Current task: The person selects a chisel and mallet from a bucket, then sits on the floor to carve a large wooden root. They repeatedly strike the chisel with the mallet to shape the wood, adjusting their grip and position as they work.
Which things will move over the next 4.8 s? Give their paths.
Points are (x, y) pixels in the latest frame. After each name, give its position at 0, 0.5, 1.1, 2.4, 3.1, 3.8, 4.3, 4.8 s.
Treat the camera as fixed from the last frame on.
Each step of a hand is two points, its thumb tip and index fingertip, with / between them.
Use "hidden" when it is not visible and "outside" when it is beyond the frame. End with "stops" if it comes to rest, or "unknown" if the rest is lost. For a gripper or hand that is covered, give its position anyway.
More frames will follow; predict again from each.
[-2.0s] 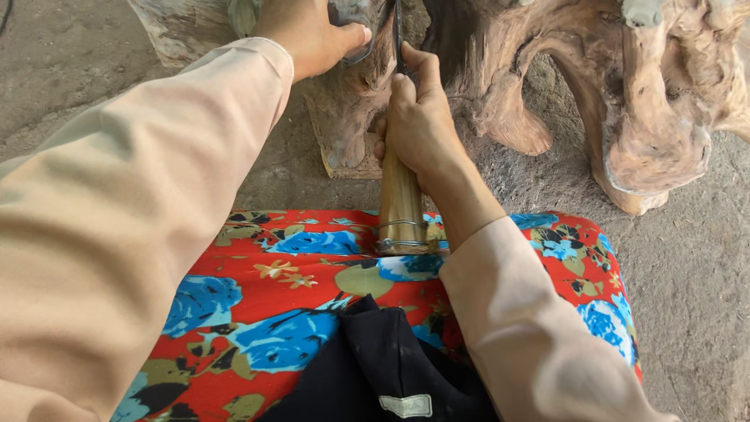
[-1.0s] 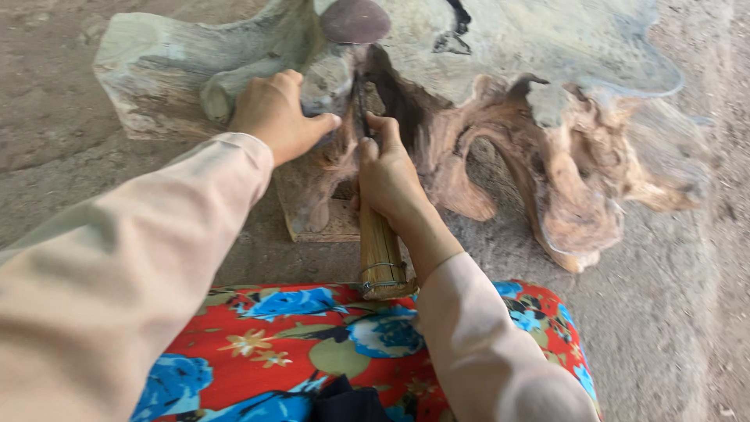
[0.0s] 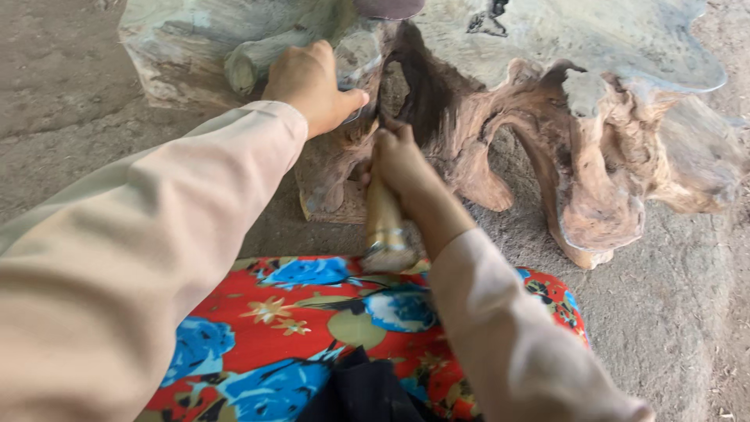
wooden-handled chisel: (383, 182) (397, 195) (402, 241) (419, 201) (399, 207) (390, 184) (379, 175) (378, 175)
left hand: (365, 96)/(322, 67) (358, 95)/(324, 41) (355, 104)/(308, 37) (361, 111)/(317, 44) (355, 107)/(312, 45) stops
right hand: (378, 134)/(379, 126) (395, 161)/(389, 168) (390, 190)/(381, 218) (402, 159)/(398, 191) (386, 153)/(381, 182) (379, 136)/(370, 166) (375, 124)/(365, 151) (375, 124)/(364, 153)

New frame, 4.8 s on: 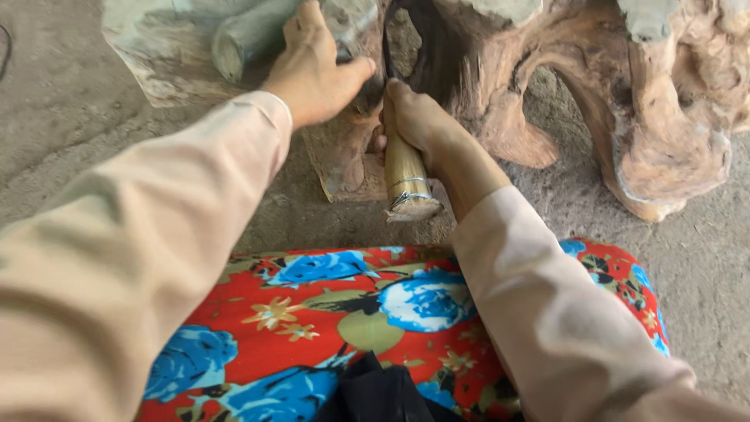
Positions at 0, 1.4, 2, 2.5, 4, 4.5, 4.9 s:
wooden-handled chisel: (400, 138) (386, 156) (398, 153) (380, 141) (411, 127) (416, 121) (419, 121)
left hand: (364, 64)/outside (362, 50)/(305, 2) (368, 59)/outside (375, 51)/(330, 5) (371, 42)/(319, 0) (378, 30)/outside (374, 38)/outside
right hand: (389, 80)/(381, 116) (382, 111)/(378, 141) (389, 124)/(389, 147) (378, 97)/(368, 123) (408, 83)/(395, 115) (414, 73)/(400, 110) (410, 70)/(399, 106)

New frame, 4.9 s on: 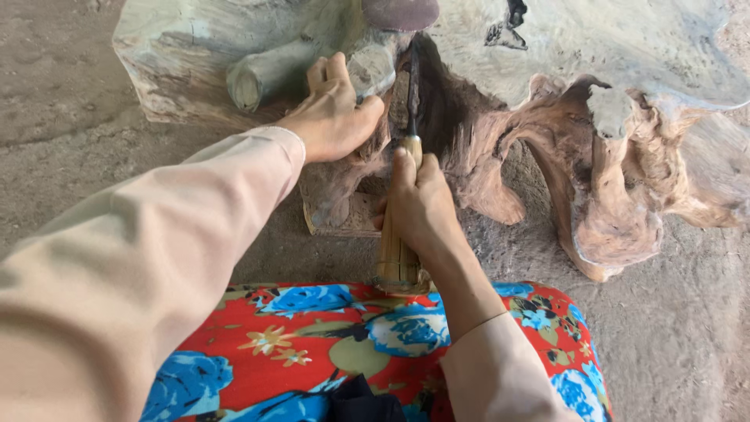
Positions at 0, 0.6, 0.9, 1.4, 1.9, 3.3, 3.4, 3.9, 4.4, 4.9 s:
wooden-handled chisel: (407, 183) (371, 197) (409, 208) (405, 197) (396, 196) (398, 218) (396, 194) (388, 219) (366, 191) (400, 236)
left hand: (374, 106)/(335, 61) (366, 104)/(327, 62) (365, 100)/(324, 57) (360, 100)/(320, 53) (362, 97)/(322, 50) (366, 108)/(335, 59) (363, 106)/(328, 58) (353, 103)/(318, 52) (357, 96)/(342, 84) (364, 86)/(346, 69)
right hand: (405, 141)/(390, 167) (382, 156)/(358, 182) (409, 164)/(387, 197) (399, 155)/(384, 187) (400, 155)/(380, 184) (392, 165)/(379, 192) (391, 162)/(379, 190) (386, 173)/(373, 195) (373, 154)/(348, 184) (381, 201)/(393, 210)

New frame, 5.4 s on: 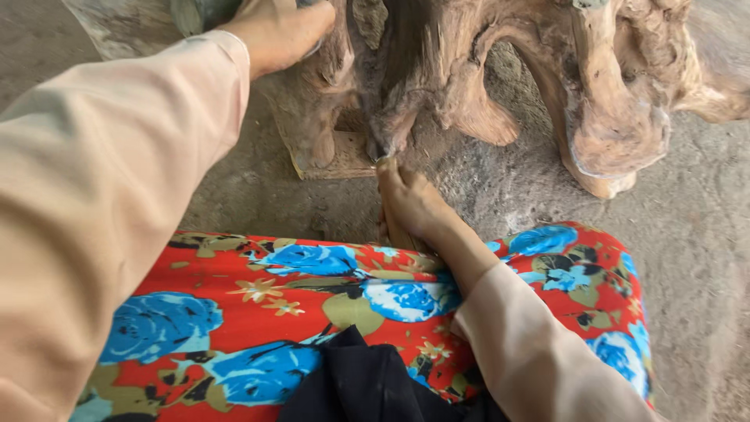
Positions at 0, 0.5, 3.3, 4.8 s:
wooden-handled chisel: (393, 188) (383, 176) (421, 157) (389, 153)
left hand: (326, 17)/(313, 12) (305, 6)/(288, 29) outside (383, 86)/(399, 111)
right hand: (385, 155)/(390, 179) (377, 158)/(377, 174) (425, 114)/(411, 132) (384, 111)/(366, 129)

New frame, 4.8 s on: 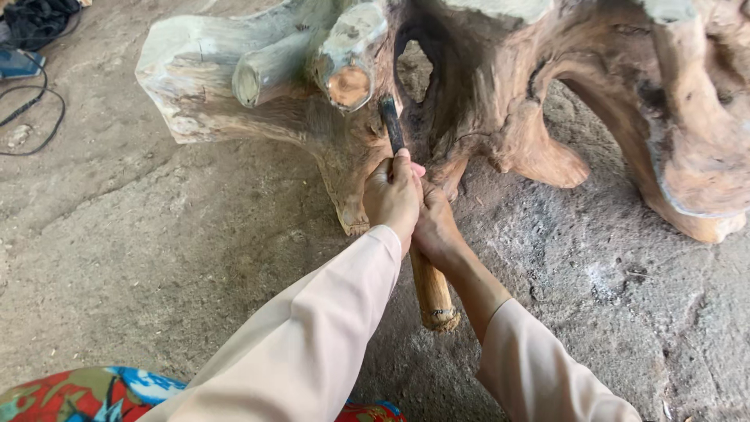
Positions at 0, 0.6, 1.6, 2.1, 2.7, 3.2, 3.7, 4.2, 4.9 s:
wooden-handled chisel: (414, 217) (435, 204) (419, 203) (415, 212) (428, 219) (417, 204) (407, 221) (405, 209) (409, 197)
left hand: (403, 153)/(421, 175) (419, 143)/(444, 159) (405, 147)/(424, 167) (399, 156)/(425, 181) (402, 155)/(432, 180) (395, 142)/(417, 166) (385, 166)/(412, 189) (385, 152)/(409, 173) (394, 142)/(411, 158)
right hand: (406, 177)/(389, 194) (434, 165)/(411, 179) (407, 180)/(400, 184) (414, 174)/(394, 199) (416, 173)/(413, 185) (419, 165)/(395, 182) (400, 182)/(397, 211) (392, 187)/(386, 206) (410, 159)/(385, 183)

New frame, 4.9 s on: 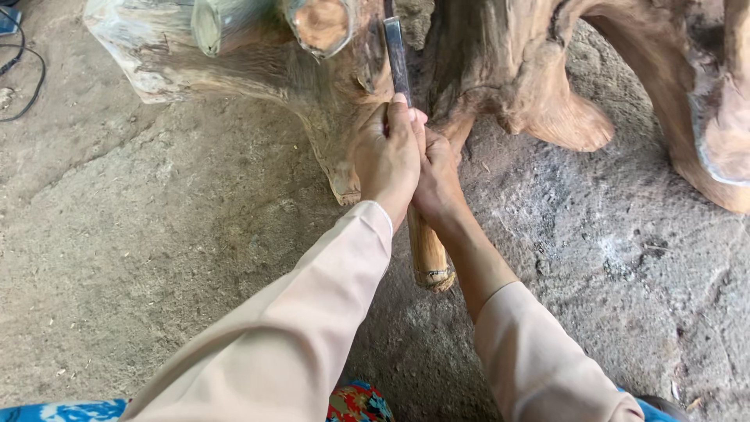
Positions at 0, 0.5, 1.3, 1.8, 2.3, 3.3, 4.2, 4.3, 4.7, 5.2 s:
wooden-handled chisel: (414, 158) (404, 172) (377, 160) (396, 162) (380, 159) (415, 183) (400, 179) (404, 183) (404, 185) (421, 147)
left hand: (397, 93)/(417, 114) (377, 109)/(390, 119) (370, 98)/(392, 119) (379, 102)/(399, 122) (371, 83)/(392, 108) (396, 128)/(422, 141) (386, 117)/(406, 137) (387, 120)/(408, 139) (383, 118)/(407, 139) (393, 100)/(426, 115)
right hand: (416, 114)/(388, 143) (393, 119)/(373, 155) (374, 116)/(354, 136) (396, 113)/(381, 142) (388, 99)/(351, 125) (401, 149)/(405, 171) (381, 158)/(387, 166) (380, 164)/(388, 161) (378, 161)/(387, 168) (405, 144)/(413, 149)

